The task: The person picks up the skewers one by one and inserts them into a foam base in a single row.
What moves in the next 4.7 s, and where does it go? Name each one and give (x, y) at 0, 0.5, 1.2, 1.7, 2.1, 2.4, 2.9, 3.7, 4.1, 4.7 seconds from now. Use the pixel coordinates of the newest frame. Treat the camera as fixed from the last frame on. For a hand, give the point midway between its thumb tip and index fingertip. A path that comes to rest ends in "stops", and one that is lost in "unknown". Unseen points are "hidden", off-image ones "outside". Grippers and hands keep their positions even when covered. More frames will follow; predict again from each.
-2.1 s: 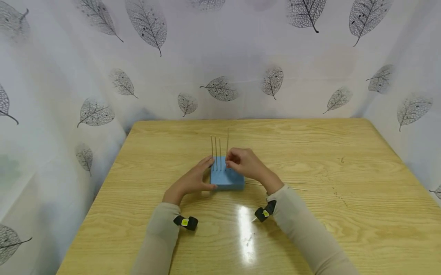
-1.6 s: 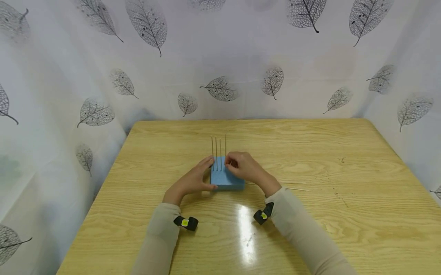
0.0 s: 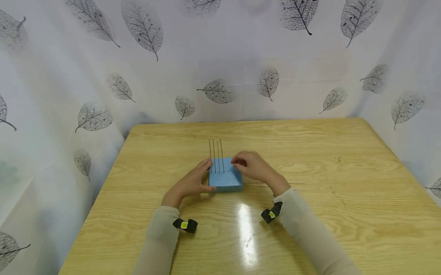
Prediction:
thin wooden skewer: hidden (276, 182) (276, 182) (276, 182) (276, 182) (276, 181) (276, 181) (284, 169) (281, 155) (267, 143)
right hand: (232, 165) (249, 162) (273, 165) (281, 170) (283, 176) (282, 179) (282, 179) (282, 172) (278, 161) (263, 153)

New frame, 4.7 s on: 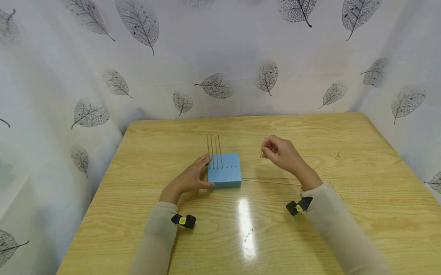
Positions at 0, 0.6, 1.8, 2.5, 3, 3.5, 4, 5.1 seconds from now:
thin wooden skewer: (265, 139) (237, 140) (227, 151) stops
right hand: (262, 149) (234, 152) (226, 163) (227, 165) (233, 163) (251, 164) (271, 167) (283, 171)

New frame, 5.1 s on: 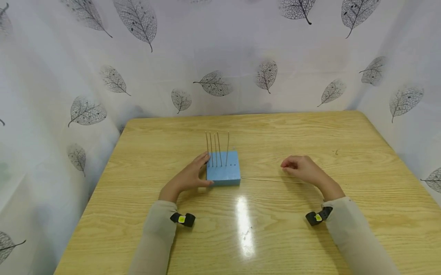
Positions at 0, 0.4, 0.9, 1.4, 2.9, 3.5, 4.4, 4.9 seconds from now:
thin wooden skewer: (273, 177) (273, 177) (274, 177) (282, 170) (273, 138) (255, 139) (235, 138) (232, 147)
right hand: (282, 169) (281, 174) (281, 176) (283, 172) (268, 154) (250, 152) (231, 154) (229, 161)

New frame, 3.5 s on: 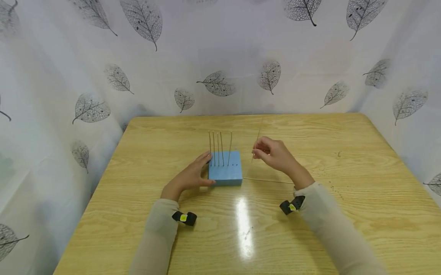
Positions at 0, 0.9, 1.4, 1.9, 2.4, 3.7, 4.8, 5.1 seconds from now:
thin wooden skewer: (258, 139) (238, 138) (234, 147) stops
right hand: (253, 152) (233, 154) (232, 161) (232, 162) (242, 160) (279, 164) (283, 179) (282, 180)

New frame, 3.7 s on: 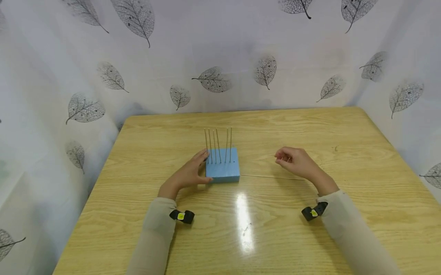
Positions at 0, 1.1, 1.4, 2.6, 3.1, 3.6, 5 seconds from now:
thin wooden skewer: (273, 177) (273, 177) (271, 177) (276, 146) (261, 140) (245, 138) hidden
right hand: (276, 160) (280, 175) (279, 176) (276, 153) (265, 148) (249, 146) unknown

